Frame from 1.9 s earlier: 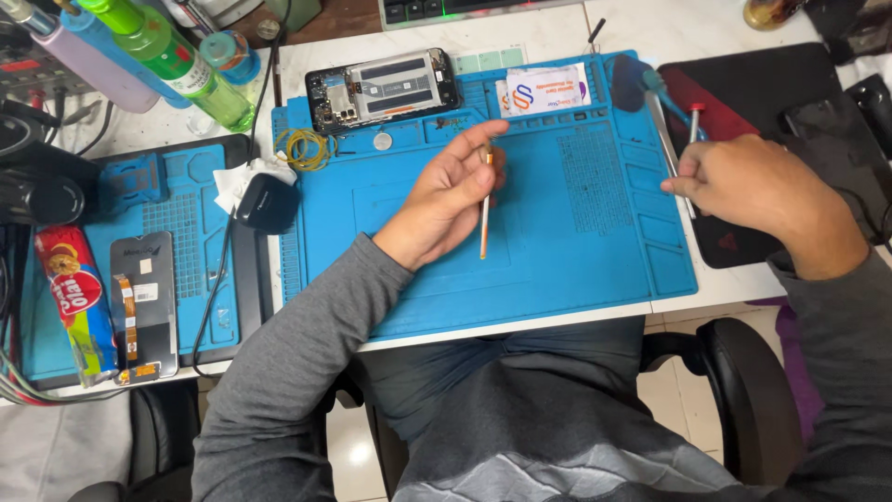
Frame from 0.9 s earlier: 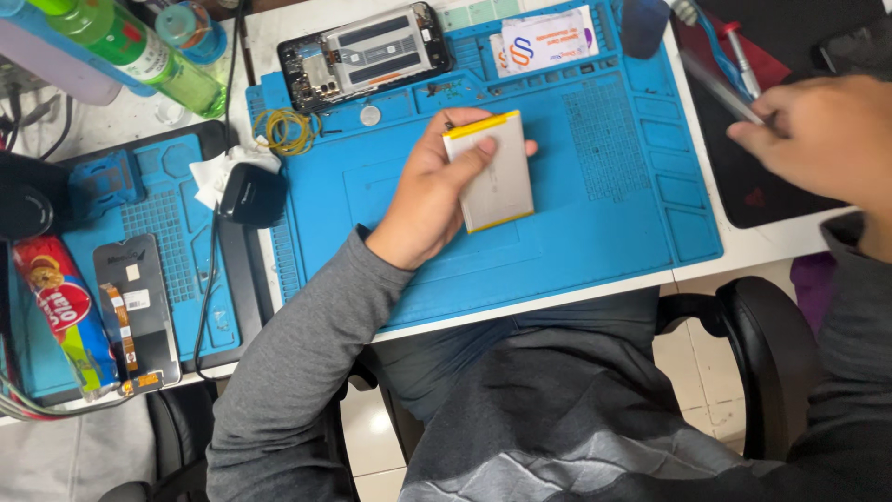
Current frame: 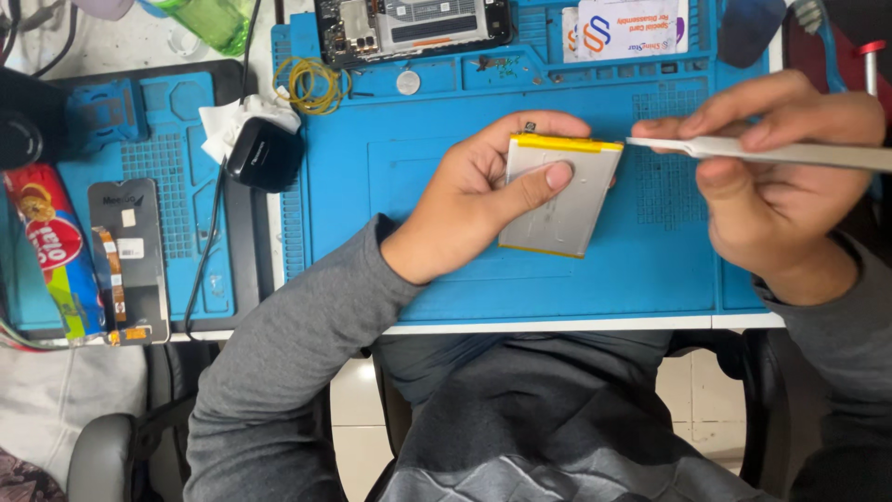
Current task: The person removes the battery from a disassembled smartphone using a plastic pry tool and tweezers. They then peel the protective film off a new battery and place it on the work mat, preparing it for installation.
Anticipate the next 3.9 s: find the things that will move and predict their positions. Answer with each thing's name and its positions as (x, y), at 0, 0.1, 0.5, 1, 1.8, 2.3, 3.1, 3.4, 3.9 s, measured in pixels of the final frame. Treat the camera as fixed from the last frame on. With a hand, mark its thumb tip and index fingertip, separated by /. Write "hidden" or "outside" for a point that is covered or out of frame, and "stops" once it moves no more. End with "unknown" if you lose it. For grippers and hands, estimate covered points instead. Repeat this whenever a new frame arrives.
phone battery with yellow tape and orange tab: (559, 195) (561, 193) (562, 185) (607, 141) (601, 176) (594, 172) (598, 188) (616, 165) (599, 198)
metal tweezers: (774, 152) (778, 122) (799, 121) (709, 152) (799, 114) (780, 102) (848, 93) (797, 100) (817, 81)
left hand: (563, 177)/(585, 131) (563, 181)/(582, 134) (562, 171)/(570, 130) (571, 208)/(558, 102) (557, 176)/(572, 132) (561, 170)/(554, 138) (558, 179)/(545, 151) (573, 200)/(570, 172) (609, 270)/(596, 197)
right hand: (702, 171)/(747, 123) (708, 177)/(743, 127) (740, 180)/(753, 125) (605, 185)/(651, 135) (736, 148)/(754, 96) (665, 169)/(720, 104) (690, 147)/(745, 89) (651, 170)/(707, 114) (670, 184)/(722, 141)

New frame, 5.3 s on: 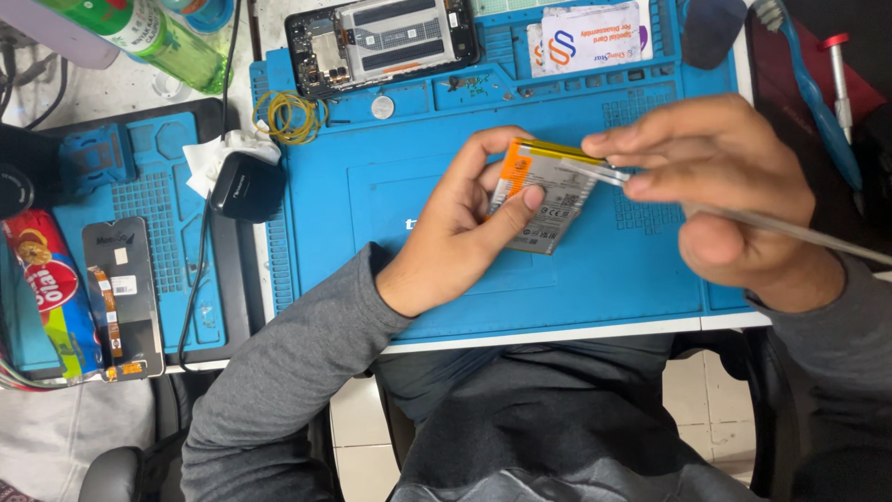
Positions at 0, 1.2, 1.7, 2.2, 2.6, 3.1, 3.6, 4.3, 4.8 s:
metal tweezers: (746, 216) (757, 179) (755, 184) (750, 188) (759, 209) (743, 193) (742, 226) (743, 202) (750, 206)
right hand: (711, 249)/(641, 184) (688, 196)/(712, 153) (680, 195)/(706, 167) (672, 203)/(677, 174) (699, 206)/(651, 193) (661, 196)/(684, 164) (670, 222)/(669, 191) (656, 193)/(697, 173) (658, 201)/(674, 174)

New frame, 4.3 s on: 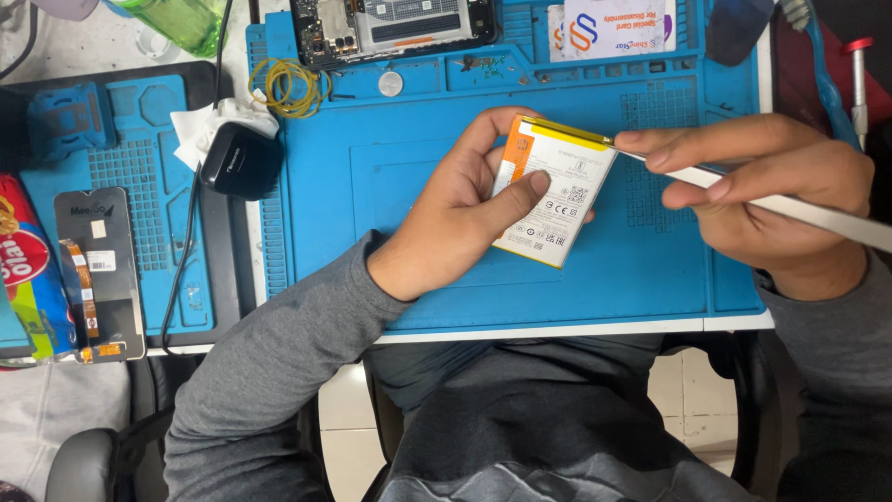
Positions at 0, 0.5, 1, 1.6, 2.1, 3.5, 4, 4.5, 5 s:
phone battery with yellow tape and orange tab: (552, 191) (554, 191) (549, 189) (552, 189) (545, 198) (539, 215) (531, 206) (524, 218) (525, 222)
metal tweezers: (767, 199) (775, 204) (761, 224) (772, 200) (759, 210) (645, 221) (599, 241) (580, 246) (579, 245)
left hand: (542, 185)/(549, 125) (546, 188)/(551, 132) (540, 181)/(548, 122) (546, 185)/(551, 132) (537, 192)/(546, 130) (556, 198)/(554, 156) (548, 205)/(548, 167) stops
right hand: (673, 186)/(721, 167) (677, 195)/(698, 167) (662, 193)/(691, 182) (665, 181)/(691, 153) (655, 197)/(687, 176) (605, 198)/(603, 178) (586, 200)/(574, 179) (580, 192)/(570, 179) (568, 191)/(573, 176)

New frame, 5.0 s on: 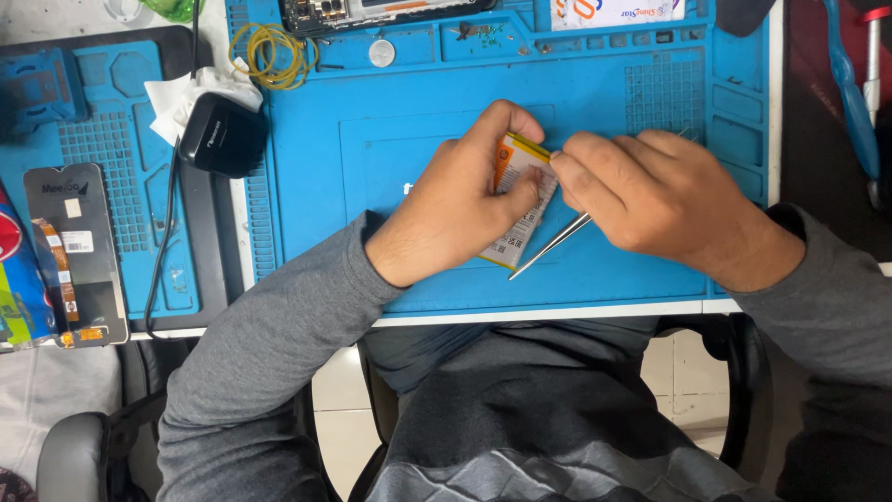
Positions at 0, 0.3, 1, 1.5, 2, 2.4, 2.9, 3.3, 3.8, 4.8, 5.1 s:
phone battery with yellow tape and orange tab: (520, 202) (519, 200) (515, 199) (524, 193) (524, 190) (525, 191) (527, 189) (529, 192) (536, 191) stops
metal tweezers: (574, 226) (593, 222) (572, 219) (573, 210) (601, 207) (576, 207) (597, 200) (578, 208) (607, 209) (592, 207) (584, 203)
right hand: (564, 170)/(570, 154) (566, 182)/(569, 161) (569, 167)/(569, 156) (559, 162)/(583, 150) (572, 164)/(571, 143) (570, 150)/(587, 144) (574, 165)/(578, 137) (565, 156)/(587, 147) (570, 165)/(581, 134) (574, 155)/(584, 135) (561, 149)/(581, 141)

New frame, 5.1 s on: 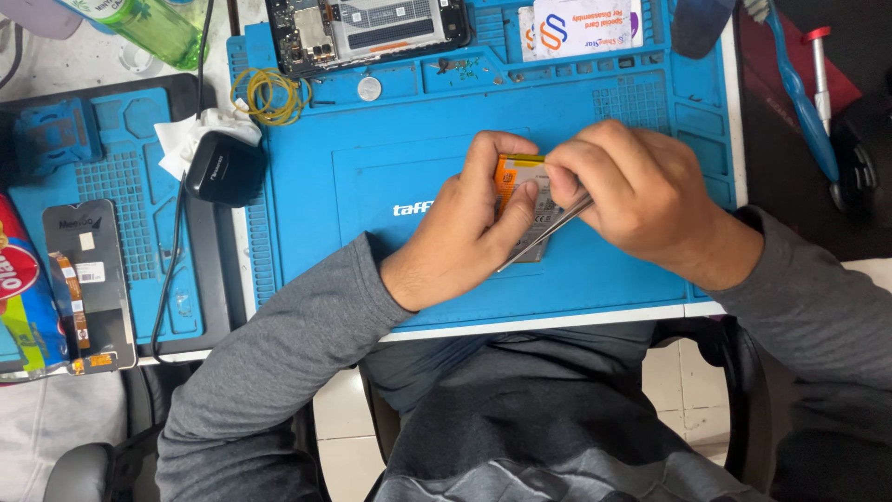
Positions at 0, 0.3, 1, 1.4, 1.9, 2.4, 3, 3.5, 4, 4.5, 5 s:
metal tweezers: (569, 216) (589, 209) (571, 212) (563, 219) (567, 211) (585, 180) (604, 144) (602, 144) (607, 149) (604, 138) (723, 96)
left hand: (536, 190)/(527, 153) (534, 189)/(527, 153) (541, 191)/(531, 156) (543, 194)/(535, 163) (546, 197)/(538, 161) (533, 188)/(526, 155) (530, 195)/(526, 165) (537, 178)/(531, 161) (520, 158)/(512, 153) (528, 171)/(520, 154) (522, 160)/(536, 161)
right hand: (544, 168)/(562, 159) (547, 176)/(559, 155) (541, 167)/(558, 151) (537, 174)/(553, 162) (544, 168)/(560, 156) (564, 176)/(560, 154) (568, 165)/(564, 156) (571, 180)/(560, 169) (558, 173)/(566, 148) (561, 165)/(565, 154) (709, 115)/(645, 120)

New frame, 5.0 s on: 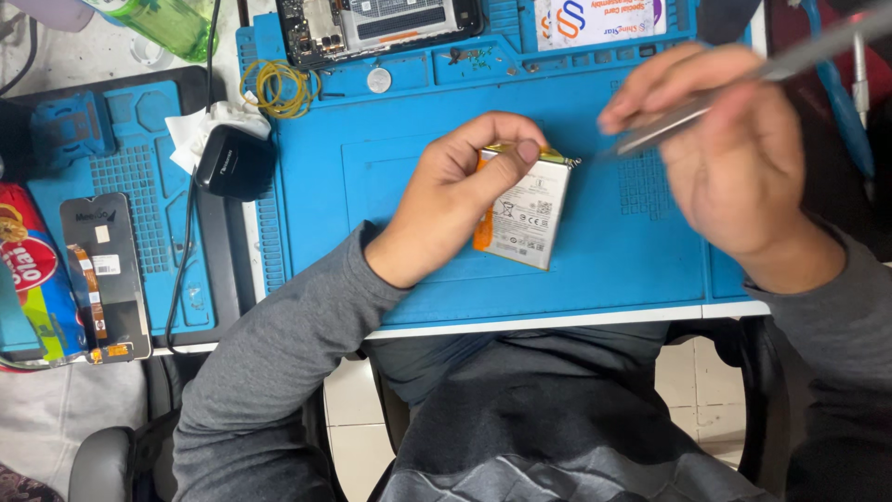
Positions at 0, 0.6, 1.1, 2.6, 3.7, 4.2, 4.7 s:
phone battery with yellow tape and orange tab: (523, 206) (524, 202) (522, 184) (539, 188) (552, 157) (564, 169) (570, 175)
metal tweezers: (746, 84) (744, 118) (614, 168) (614, 139) (573, 184) (622, 111) (614, 91)
left hand: (529, 152)/(543, 153) (538, 163)/(544, 152) (549, 174)/(540, 160) (546, 166)/(541, 160) (539, 165)/(540, 140) (548, 181)/(551, 143) (548, 183)/(558, 148)
right hand: (729, 105)/(659, 110) (678, 120)/(696, 92) (574, 172)/(582, 161) (565, 165)/(574, 151) (560, 163)/(564, 138) (576, 144)/(572, 145) (581, 147)/(566, 135)

